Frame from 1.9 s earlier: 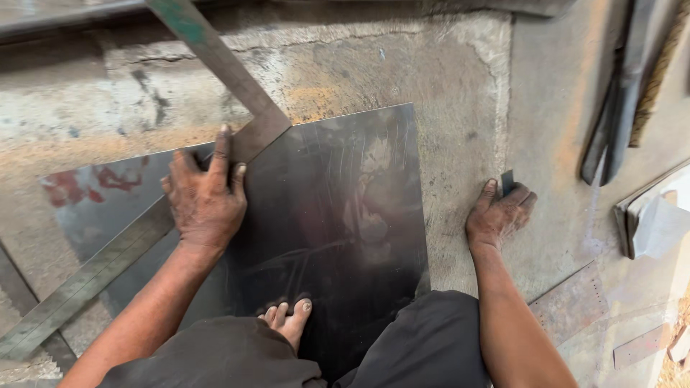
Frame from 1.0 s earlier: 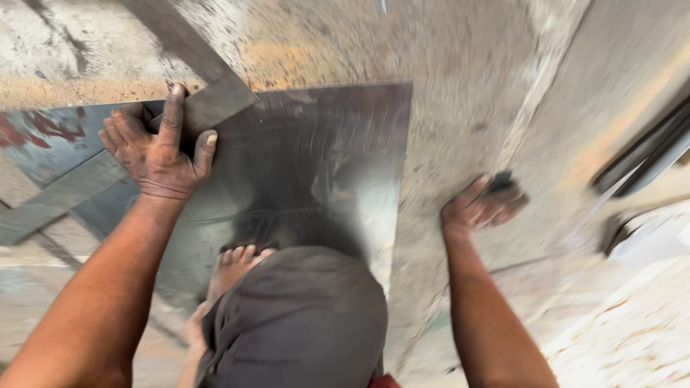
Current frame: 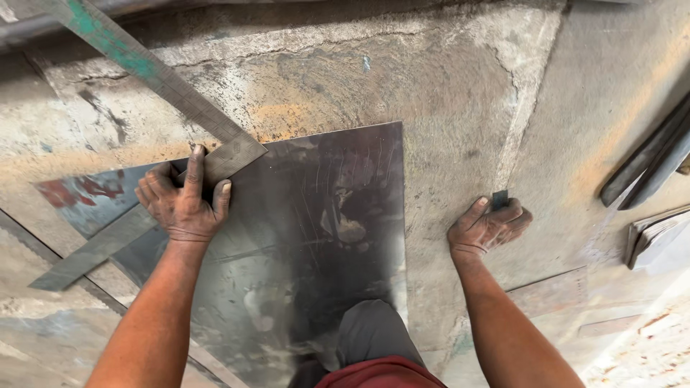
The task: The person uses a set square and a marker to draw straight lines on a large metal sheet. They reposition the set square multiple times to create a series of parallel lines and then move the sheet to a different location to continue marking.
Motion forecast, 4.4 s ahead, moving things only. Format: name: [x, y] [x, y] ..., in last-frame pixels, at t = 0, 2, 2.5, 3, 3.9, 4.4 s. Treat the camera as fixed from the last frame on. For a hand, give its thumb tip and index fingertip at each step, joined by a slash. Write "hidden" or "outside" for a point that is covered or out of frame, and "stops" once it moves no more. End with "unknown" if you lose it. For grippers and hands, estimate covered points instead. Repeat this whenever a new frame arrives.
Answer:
L-shaped steel set square: [243, 150] hidden hidden outside [479, 241] [480, 213]
small dark flat marking tool: [499, 200] hidden [147, 280] [257, 285] [500, 298] [514, 296]
left hand: [232, 176]/[201, 146] [116, 283]/[99, 246] unknown
right hand: [483, 197]/[510, 200] [284, 346]/[282, 354] [130, 277]/[141, 284] outside [489, 298]/[499, 313] [516, 283]/[520, 296]

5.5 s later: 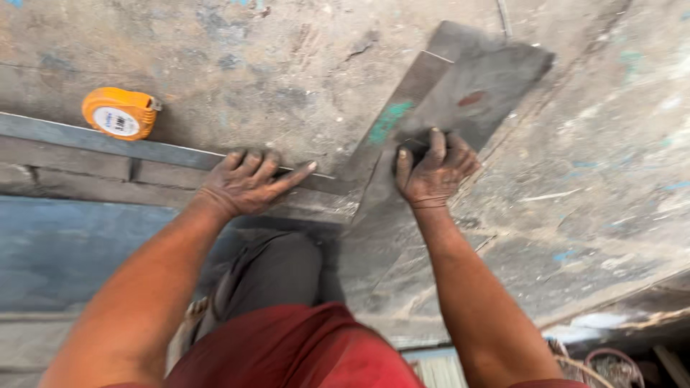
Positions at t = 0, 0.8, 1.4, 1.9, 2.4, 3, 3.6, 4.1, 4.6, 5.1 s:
L-shaped steel set square: [342, 184] [326, 195] [301, 269] [287, 308] [293, 290] [290, 279] [289, 279] [291, 285] [286, 294] [286, 277]
small dark flat marking tool: [418, 145] [407, 151] [420, 147] [422, 200] [361, 303] [324, 277] [316, 275] [326, 284] [326, 295] [309, 267]
left hand: [289, 178]/[316, 163] [283, 195]/[298, 177] [303, 228]/[287, 214] [303, 318]/[279, 310] [302, 303]/[282, 292] [295, 295]/[279, 283] [294, 295]/[278, 284] [296, 299]/[279, 288] [291, 307]/[276, 296] [293, 293]/[277, 282]
right hand: [402, 148]/[434, 128] [393, 155]/[425, 135] [412, 152]/[446, 143] [407, 204]/[418, 187] [363, 309]/[363, 300] [334, 281]/[317, 274] [327, 277]/[308, 273] [333, 285]/[313, 278] [334, 294]/[316, 291] [319, 270]/[303, 264]

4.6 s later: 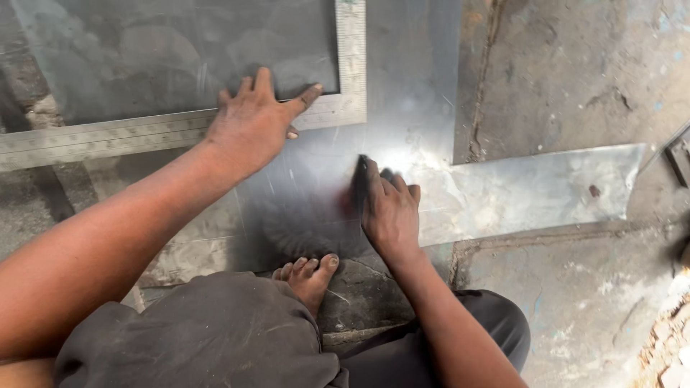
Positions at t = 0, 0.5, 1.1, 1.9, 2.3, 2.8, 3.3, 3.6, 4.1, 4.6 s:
L-shaped steel set square: [351, 108] [369, 100] stops
small dark flat marking tool: [362, 177] [398, 131] [388, 128] [387, 128] [449, 120] [401, 128] [386, 128] [386, 128] [375, 165] [373, 179]
left hand: [296, 130]/[318, 92] [313, 125]/[331, 89] [315, 124]/[335, 88] [314, 126]/[332, 89] [316, 127]/[333, 90] [314, 125]/[333, 88] [312, 125]/[330, 90] [313, 124]/[333, 89] stops
right hand: [371, 188]/[373, 156] [396, 147]/[405, 118] [389, 143]/[394, 113] [388, 142]/[393, 111] [438, 126]/[456, 100] [403, 142]/[410, 113] [387, 144]/[392, 114] [388, 145]/[391, 114] [383, 177]/[386, 143] [380, 193]/[382, 157]

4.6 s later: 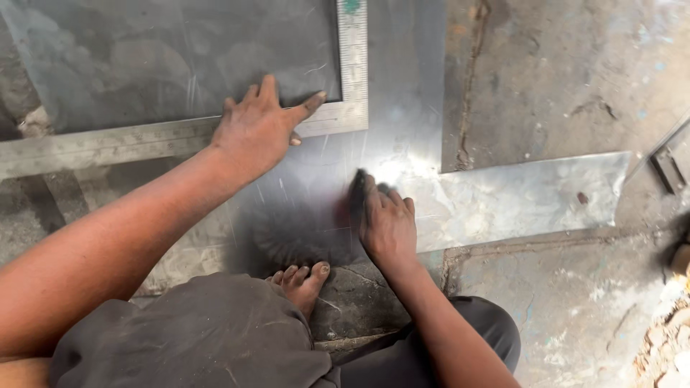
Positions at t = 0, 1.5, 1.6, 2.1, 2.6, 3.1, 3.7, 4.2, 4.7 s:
L-shaped steel set square: [355, 115] [369, 110] [369, 109] [367, 115] [367, 110] [383, 104] stops
small dark flat marking tool: [360, 188] [383, 136] [381, 136] [373, 174] [367, 186] [411, 133] [414, 126] [432, 124] [403, 129]
left hand: [302, 137]/[322, 99] [315, 132]/[332, 97] [315, 132]/[332, 97] [318, 135]/[338, 96] [313, 134]/[333, 97] [332, 127]/[347, 92] stops
right hand: [368, 201]/[368, 166] [386, 153]/[392, 119] [387, 158]/[393, 121] [384, 182]/[383, 148] [380, 202]/[376, 171] [411, 147]/[419, 118] [411, 139]/[423, 113] [425, 136]/[440, 110] [402, 146]/[409, 117]

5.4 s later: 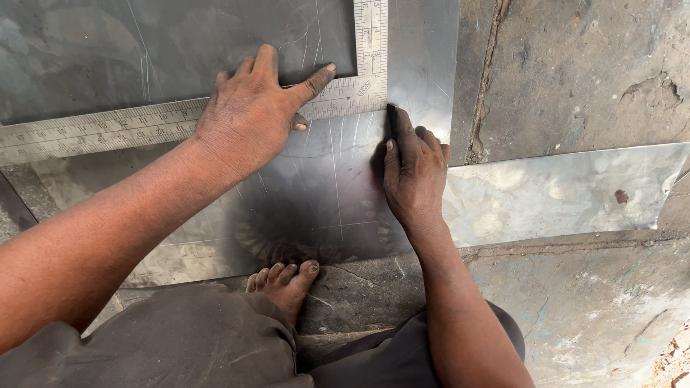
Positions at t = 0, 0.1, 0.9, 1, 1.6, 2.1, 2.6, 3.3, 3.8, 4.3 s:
L-shaped steel set square: [372, 93] [372, 93] [371, 89] [367, 98] [388, 91] [391, 88] [391, 88] [385, 91] [388, 92] [409, 86]
small dark flat marking tool: [391, 124] [391, 125] [383, 139] [374, 177] [410, 119] [409, 119] [408, 119] [398, 162] [392, 178] [423, 119]
left hand: [307, 124]/[327, 76] [308, 123]/[327, 76] [301, 125]/[328, 75] [298, 123]/[326, 72] [323, 120]/[345, 74] [325, 117]/[347, 71] [325, 118]/[345, 74] [321, 125]/[346, 72] [324, 127]/[346, 79] [345, 114]/[366, 70]
right hand: [392, 142]/[402, 106] [392, 144]/[402, 109] [390, 160]/[396, 121] [385, 181]/[392, 140] [410, 140]/[422, 102] [411, 139]/[419, 102] [411, 137]/[418, 101] [413, 168]/[409, 143] [410, 195]/[404, 163] [426, 140]/[436, 103]

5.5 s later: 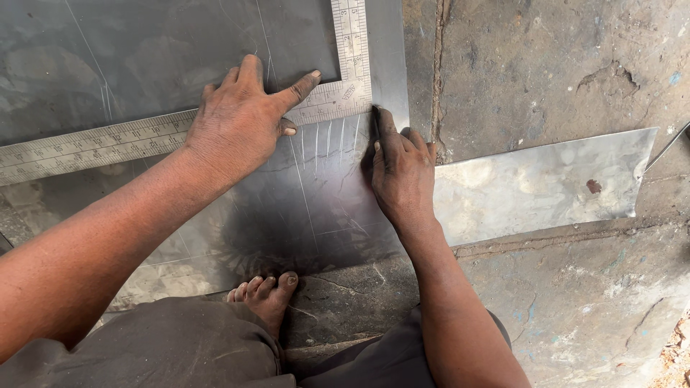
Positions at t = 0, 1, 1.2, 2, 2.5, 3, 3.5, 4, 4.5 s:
L-shaped steel set square: [356, 96] [353, 95] [349, 101] [371, 91] [372, 94] [371, 93] [367, 98] [381, 93] [386, 88]
small dark flat marking tool: [376, 125] [371, 132] [359, 186] [391, 121] [391, 123] [382, 145] [376, 173] [401, 125] [404, 117]
left hand: [295, 130]/[312, 84] [290, 134]/[310, 84] [290, 128]/[311, 81] [308, 122]/[327, 81] [310, 125]/[331, 82] [306, 126]/[330, 75] [302, 125]/[329, 72] [320, 121]/[338, 79] [324, 118]/[342, 79]
right hand: [383, 152]/[388, 110] [374, 151]/[383, 109] [374, 205]/[370, 164] [395, 141]/[399, 105] [395, 142]/[401, 103] [391, 166]/[399, 125] [387, 171]/[389, 134] [403, 142]/[412, 105] [404, 137]/[414, 102]

